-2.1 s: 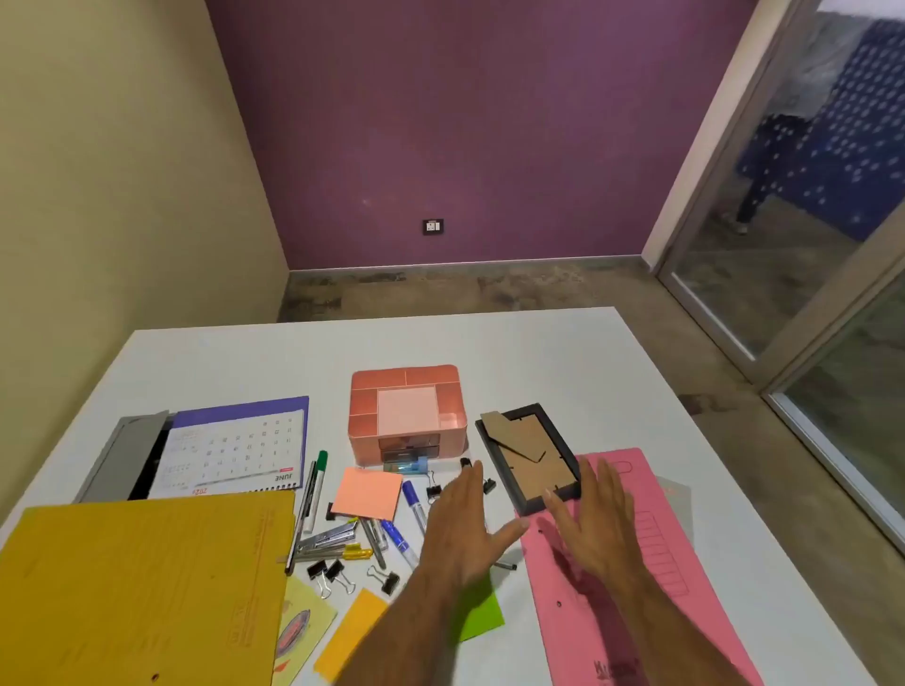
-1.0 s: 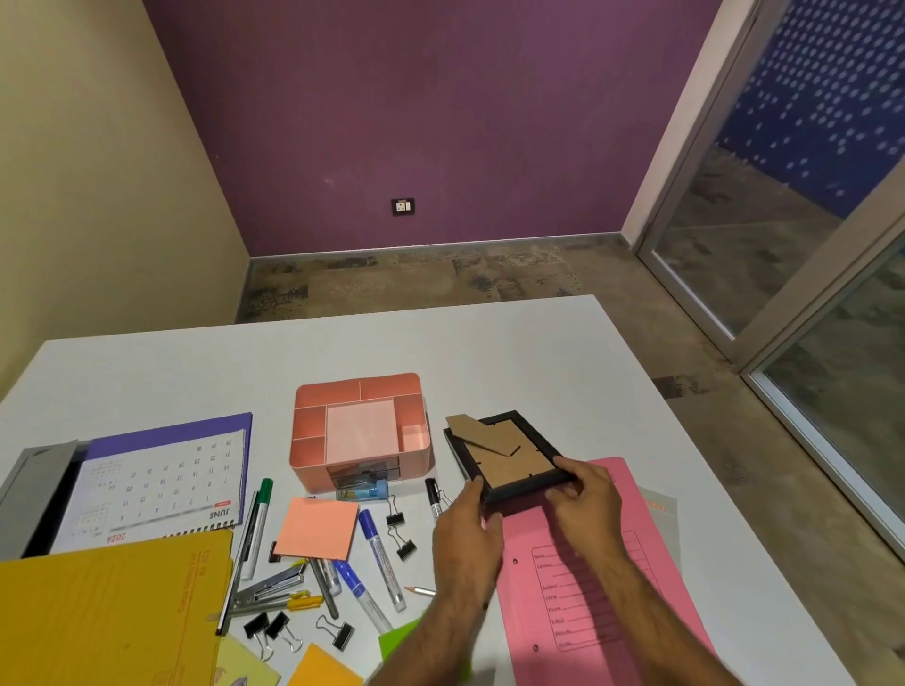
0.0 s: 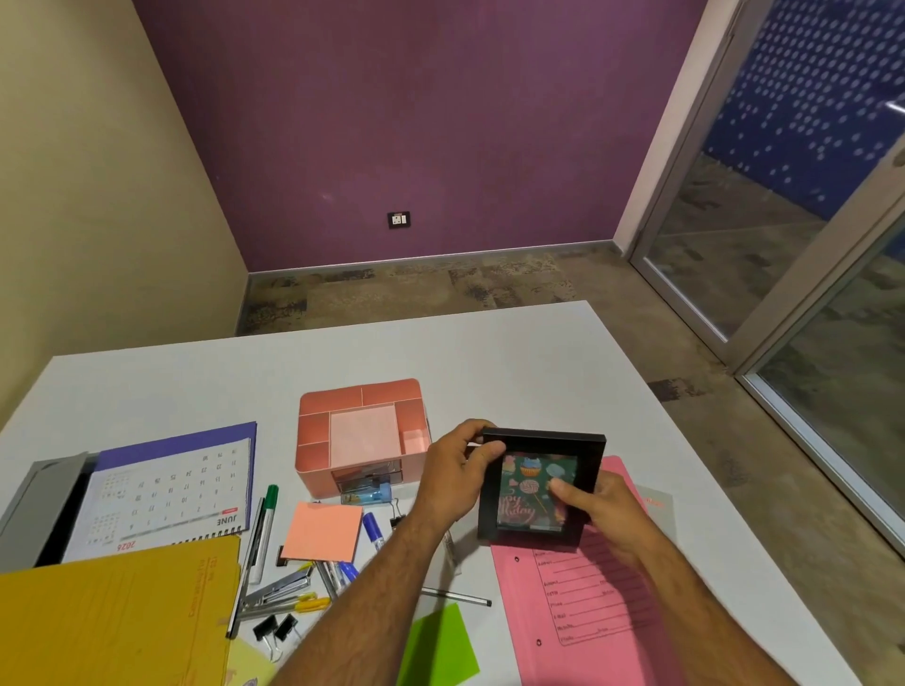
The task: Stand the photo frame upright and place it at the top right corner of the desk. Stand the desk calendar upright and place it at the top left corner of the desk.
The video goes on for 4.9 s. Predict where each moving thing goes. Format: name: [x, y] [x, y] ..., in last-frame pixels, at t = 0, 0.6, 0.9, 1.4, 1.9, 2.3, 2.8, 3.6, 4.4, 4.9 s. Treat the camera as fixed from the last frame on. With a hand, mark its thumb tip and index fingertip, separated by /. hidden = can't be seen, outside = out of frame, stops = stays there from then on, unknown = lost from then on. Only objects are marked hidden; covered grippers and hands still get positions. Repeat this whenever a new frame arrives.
black photo frame: [539, 488] [558, 444] [583, 378] [595, 324] [594, 316] stops
spiral desk calendar: [164, 492] [164, 492] [164, 492] [164, 492] [164, 492] [164, 492] [164, 492] [164, 492] [164, 492] [183, 492]
left hand: [493, 440]/[497, 434] [509, 393]/[508, 391] [517, 397]/[504, 391] [524, 419]/[505, 396] [521, 419]/[502, 394] [521, 420]/[502, 394] [525, 411]/[503, 382] [389, 394]/[356, 346] [159, 450]/[109, 448] [147, 477]/[81, 496]
right hand: [553, 484]/[548, 473] [567, 443]/[569, 433] [591, 374]/[593, 369] [597, 321]/[599, 315] [596, 314]/[599, 308] [594, 322]/[602, 312] [604, 354]/[619, 353] [421, 367]/[443, 333] [189, 457]/[215, 431] [212, 468]/[229, 471]

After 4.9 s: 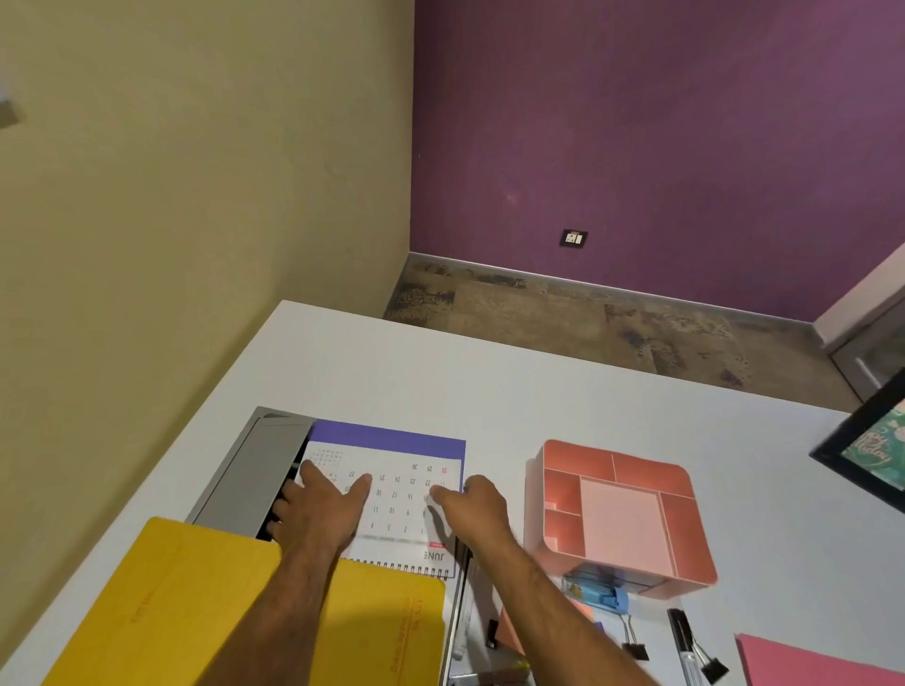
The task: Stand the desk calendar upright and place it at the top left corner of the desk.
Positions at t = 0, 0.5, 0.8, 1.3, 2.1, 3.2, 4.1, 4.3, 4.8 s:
spiral desk calendar: [385, 496] [418, 464] [404, 447] [414, 429] [420, 431] [416, 439] [407, 439] [409, 436] [348, 325]
left hand: [366, 473]/[299, 465] [361, 438]/[337, 401] [350, 414]/[348, 377] [307, 360]/[340, 412] [363, 430]/[355, 424] [356, 440]/[341, 432] [352, 434]/[330, 422] [355, 435]/[332, 428] [302, 337]/[269, 331]
right hand: [436, 491]/[448, 500] [458, 475]/[465, 480] [467, 467]/[483, 457] [501, 428]/[500, 421] [501, 406]/[501, 389] [469, 446]/[504, 428] [468, 447]/[478, 432] [475, 441]/[484, 425] [424, 331]/[437, 313]

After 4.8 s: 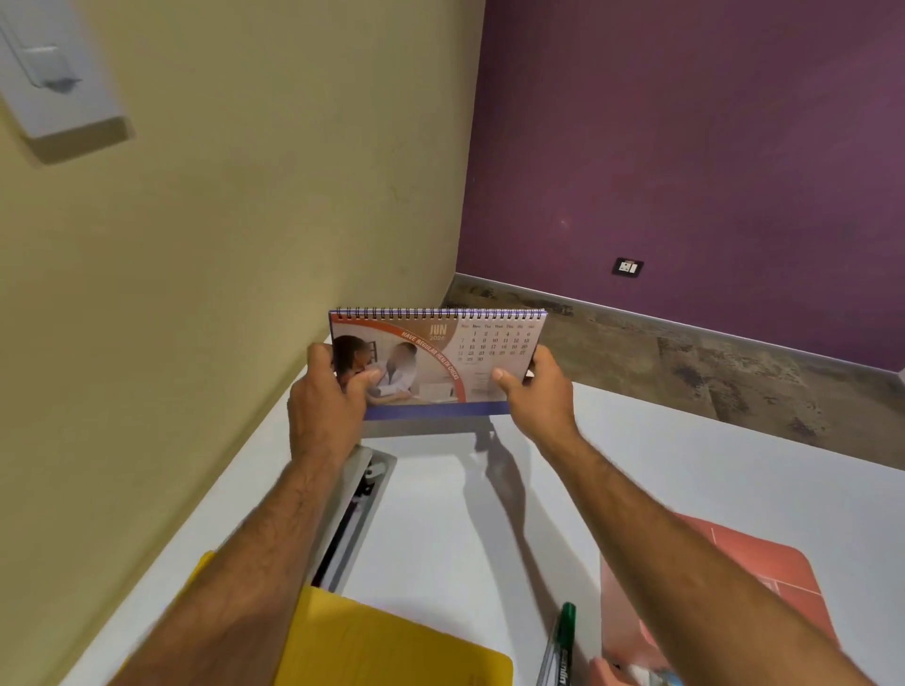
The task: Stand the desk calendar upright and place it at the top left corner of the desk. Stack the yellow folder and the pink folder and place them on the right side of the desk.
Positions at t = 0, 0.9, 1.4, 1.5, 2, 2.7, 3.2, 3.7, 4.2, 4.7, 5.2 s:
spiral desk calendar: [436, 364] [361, 354] [366, 360] stops
yellow folder: [353, 646] [353, 646] [353, 646] [353, 646] outside outside outside outside outside outside outside
left hand: [374, 367]/[341, 359] [315, 365]/[286, 361] [303, 378]/[265, 369] [297, 383]/[257, 374] [249, 576]/[195, 603] [264, 552]/[258, 526] [478, 542]/[323, 374] outside outside outside outside
right hand: [501, 368]/[515, 349] [417, 361]/[434, 342] [438, 383]/[463, 361] [440, 401]/[460, 381] [340, 654]/[358, 587] [387, 671]/[383, 640] outside/[717, 674] outside outside outside outside

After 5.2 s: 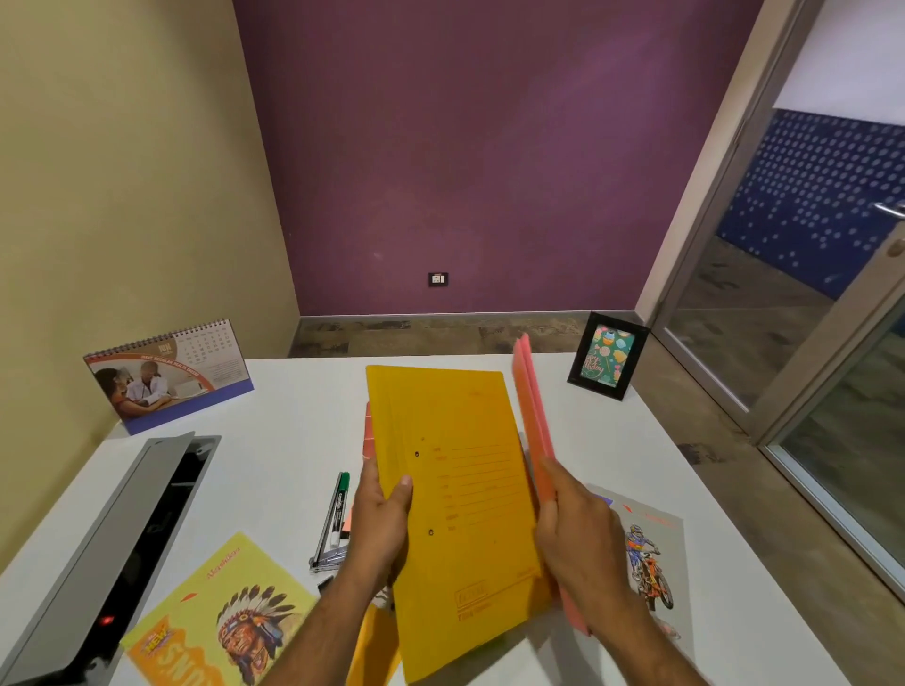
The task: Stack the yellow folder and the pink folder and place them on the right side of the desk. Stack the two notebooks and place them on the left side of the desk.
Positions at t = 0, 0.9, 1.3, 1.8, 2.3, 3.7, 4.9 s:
yellow folder: [455, 509] [592, 470] [603, 441] [623, 428] [558, 429] [523, 407] [523, 411]
pink folder: [544, 467] [492, 472] [503, 460] [527, 444] [567, 414] [526, 399] [526, 406]
gray notebook with motorbike cover: [643, 573] [643, 573] [643, 573] [643, 573] [643, 573] [643, 573] [672, 445]
left hand: [407, 472]/[395, 442] [428, 459]/[426, 432] [434, 453]/[425, 421] [464, 456]/[456, 428] [517, 440]/[512, 423] [504, 420]/[474, 403] [616, 558]/[579, 549]
right hand: [550, 489]/[541, 454] [524, 487]/[584, 432] [580, 479]/[581, 463] [607, 467]/[598, 464] [623, 430]/[617, 431] [566, 406]/[585, 412] [650, 548]/[685, 566]

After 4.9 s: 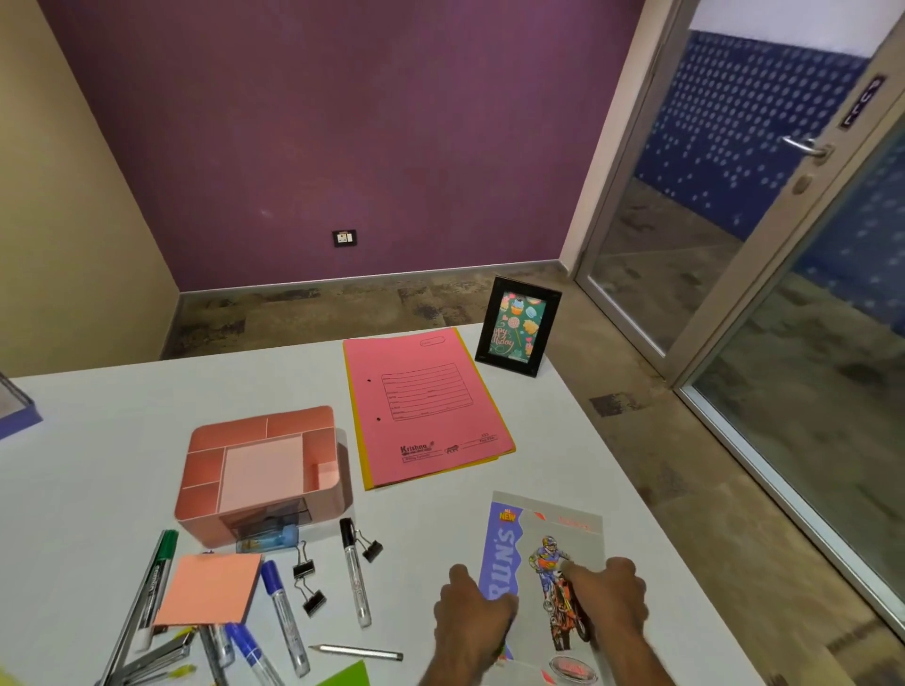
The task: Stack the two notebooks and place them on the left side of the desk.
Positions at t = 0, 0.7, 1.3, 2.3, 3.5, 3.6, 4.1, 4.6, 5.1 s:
gray notebook with motorbike cover: [542, 591] [483, 544] [361, 560] [314, 635] outside outside outside [14, 591] [29, 573]
yellow notebook with headdress portrait: [7, 677] [7, 677] outside outside [72, 526] [60, 528] [55, 515] [83, 517] [89, 489]
left hand: [518, 600]/[477, 588] [408, 584]/[407, 563] [71, 684]/outside outside outside outside outside outside outside
right hand: [562, 565]/[601, 576] [498, 565]/[496, 546] [346, 606]/[348, 579] [284, 685]/[291, 649] outside/[55, 683] outside/[43, 673] outside [42, 588]/[34, 555] [73, 595]/[77, 568]

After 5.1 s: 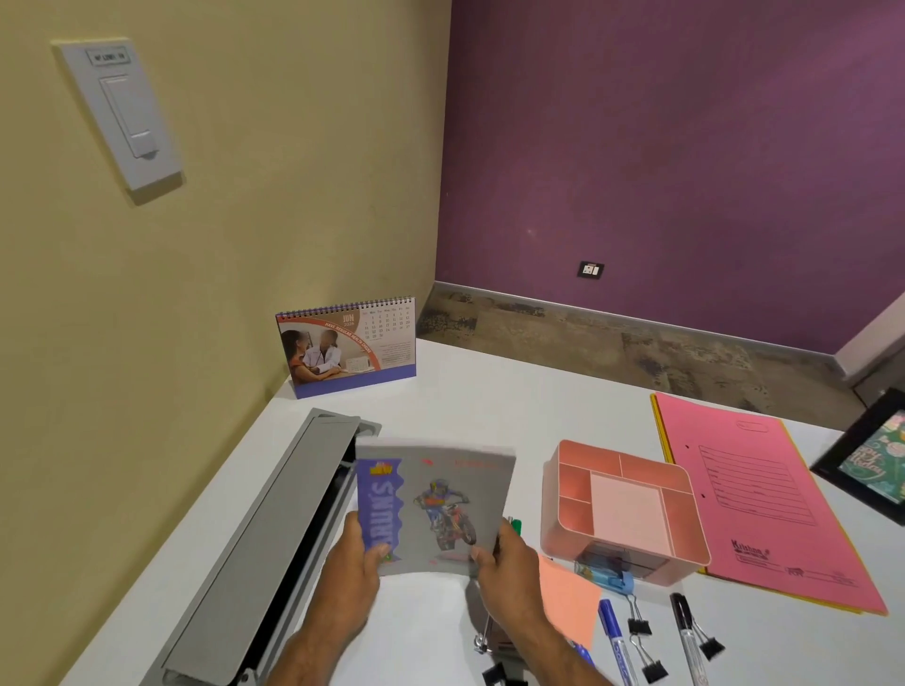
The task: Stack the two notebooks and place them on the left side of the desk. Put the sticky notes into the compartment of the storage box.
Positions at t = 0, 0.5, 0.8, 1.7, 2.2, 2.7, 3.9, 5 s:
gray notebook with motorbike cover: [433, 509] [464, 415] [465, 404] [462, 412] stops
orange-yellow sticky note pad: outside outside outside outside outside outside outside [699, 611]
left hand: [383, 547]/[383, 520] [424, 427]/[419, 415] [431, 414]/[423, 407] [447, 434]/[426, 422] [501, 487]/[471, 466] [550, 603]/[509, 571] outside [611, 655]/[613, 649]
right hand: [478, 552]/[478, 528] [503, 453]/[498, 442] [499, 432]/[497, 426] [488, 427]/[509, 410] [545, 484]/[564, 450] [641, 635]/[672, 574] outside [725, 612]/[734, 601]

